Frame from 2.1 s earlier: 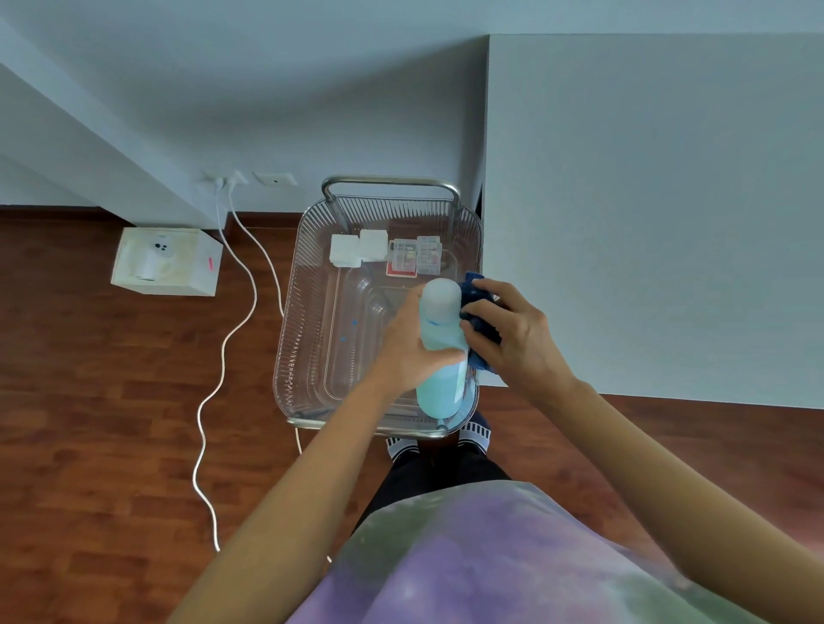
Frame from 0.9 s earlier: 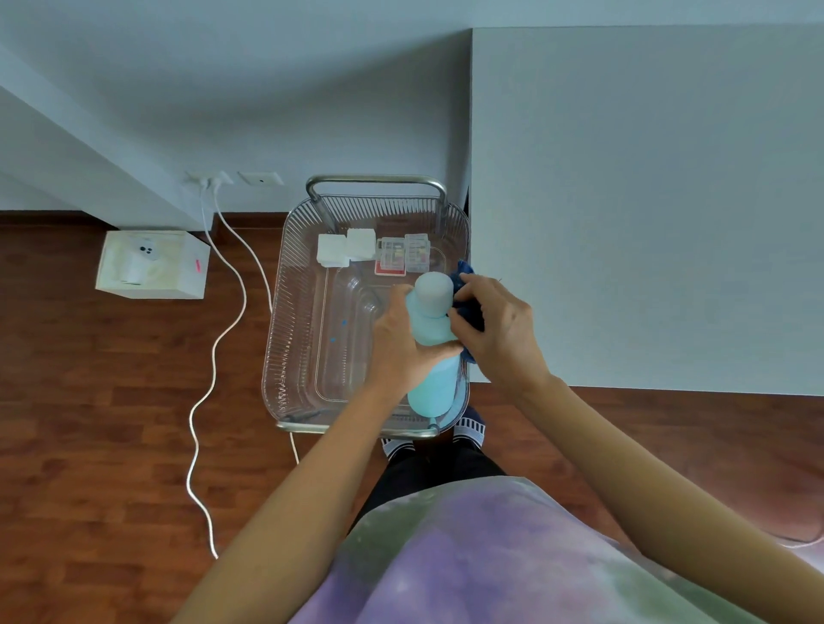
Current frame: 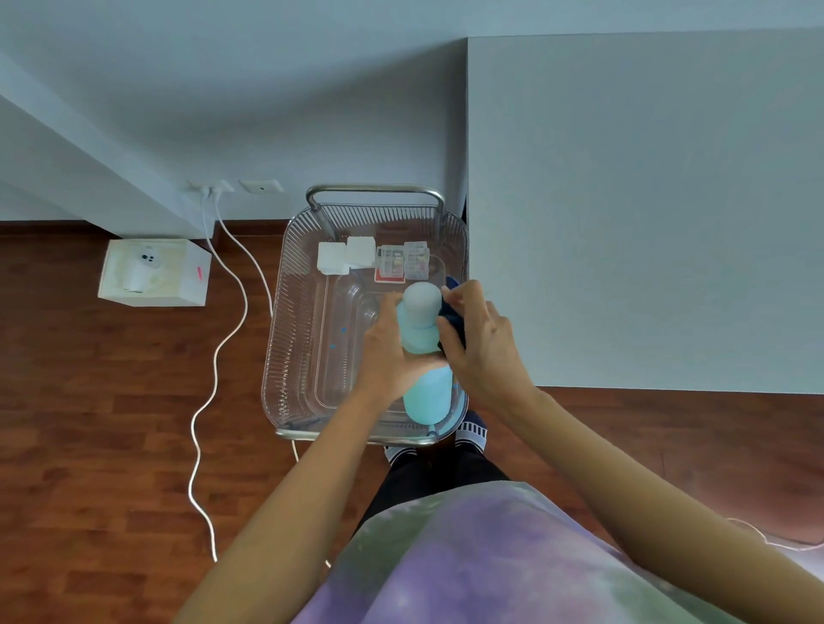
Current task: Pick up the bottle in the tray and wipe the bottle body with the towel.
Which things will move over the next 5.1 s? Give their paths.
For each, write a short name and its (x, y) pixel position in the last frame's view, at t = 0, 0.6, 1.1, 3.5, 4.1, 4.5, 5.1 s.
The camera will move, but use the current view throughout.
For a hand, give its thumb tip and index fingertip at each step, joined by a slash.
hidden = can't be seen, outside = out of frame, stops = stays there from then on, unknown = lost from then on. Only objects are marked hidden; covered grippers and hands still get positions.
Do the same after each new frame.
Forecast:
light blue plastic bottle: (424, 355) (390, 366) (372, 360) (286, 255) (335, 292) (345, 305) (272, 270)
dark blue towel: (452, 319) (421, 366) (410, 371) (388, 395) (384, 256) (370, 251) (408, 365)
left hand: (456, 354)/(416, 303) (414, 361)/(379, 321) (391, 349)/(359, 315) (191, 184)/(267, 166) (393, 314)/(356, 247) (401, 322)/(359, 247) (335, 288)/(298, 231)
right hand: (447, 319)/(448, 305) (424, 330)/(405, 321) (403, 332)/(409, 322) (388, 287)/(374, 298) (376, 220)/(364, 173) (363, 210)/(370, 151) (385, 270)/(351, 298)

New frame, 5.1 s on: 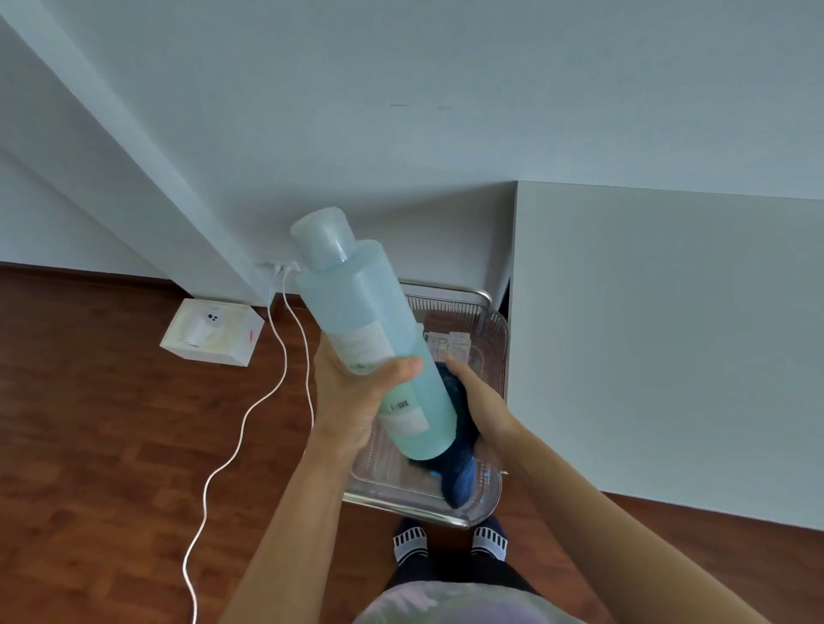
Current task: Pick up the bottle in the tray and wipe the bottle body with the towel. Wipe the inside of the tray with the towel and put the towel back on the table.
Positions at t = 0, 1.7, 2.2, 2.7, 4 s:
light blue plastic bottle: (377, 341) hidden (373, 361) (383, 371) (383, 371)
dark blue towel: (457, 437) (415, 426) (435, 456) (433, 455) (443, 480)
right hand: (446, 353)/(415, 372) (410, 458)/(381, 439) (433, 490)/(401, 457) (442, 477)/(415, 451) (457, 494)/(459, 496)

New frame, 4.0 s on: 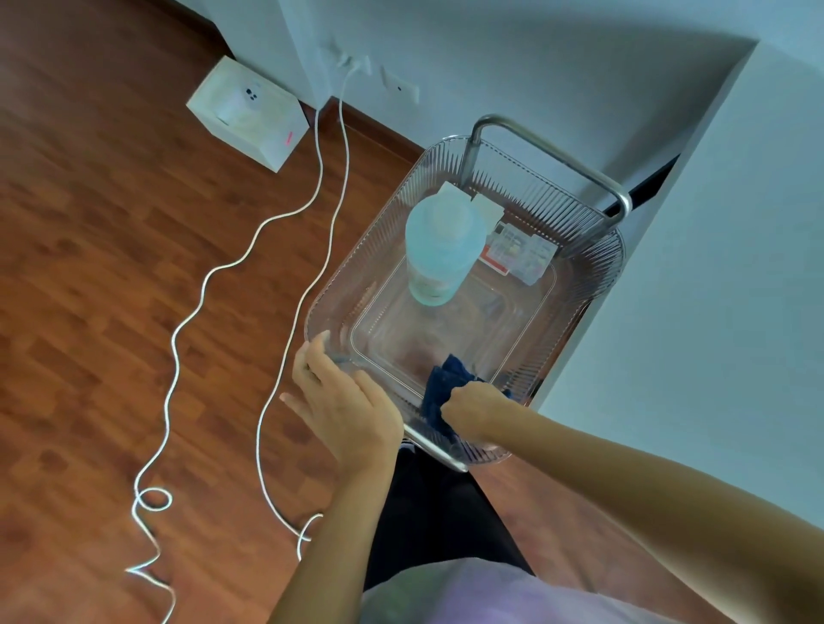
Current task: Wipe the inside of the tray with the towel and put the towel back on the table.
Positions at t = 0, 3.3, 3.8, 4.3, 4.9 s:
dark blue towel: (449, 392) hidden (483, 351) (680, 432) outside

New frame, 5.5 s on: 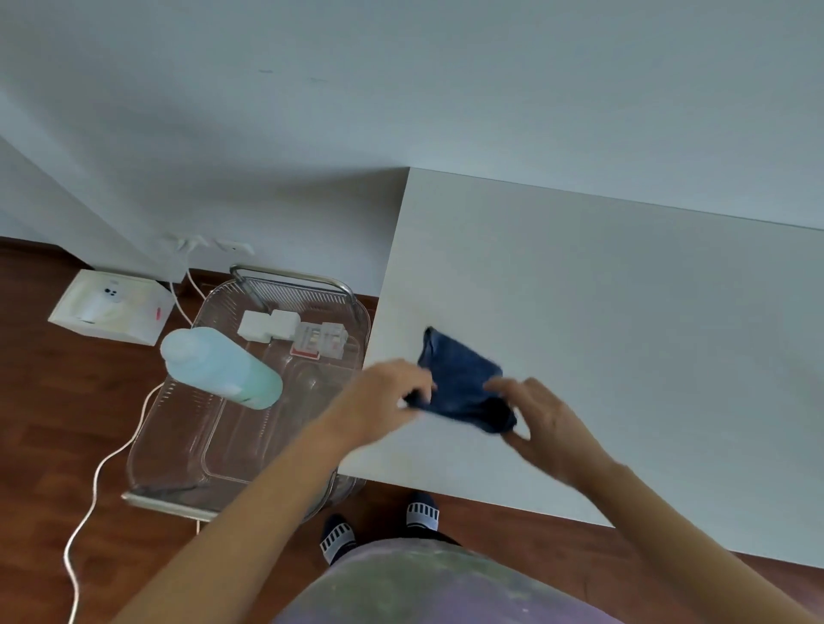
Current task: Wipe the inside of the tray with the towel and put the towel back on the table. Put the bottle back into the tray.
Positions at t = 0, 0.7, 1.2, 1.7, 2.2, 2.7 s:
light blue plastic bottle: (223, 367) (223, 367) (223, 365) (202, 387) (165, 437) (159, 453)
dark blue towel: (460, 383) (437, 438) (431, 407) stops
left hand: (421, 416)/(423, 406) (349, 414)/(332, 377) (185, 367)/(185, 324) (172, 381)/(159, 351) (130, 447)/(120, 415) (132, 475)/(124, 426)
right hand: (499, 433)/(486, 390) (414, 424)/(412, 378) (233, 405)/(243, 353) (227, 376)/(218, 368) (199, 421)/(192, 415) (195, 443)/(195, 432)

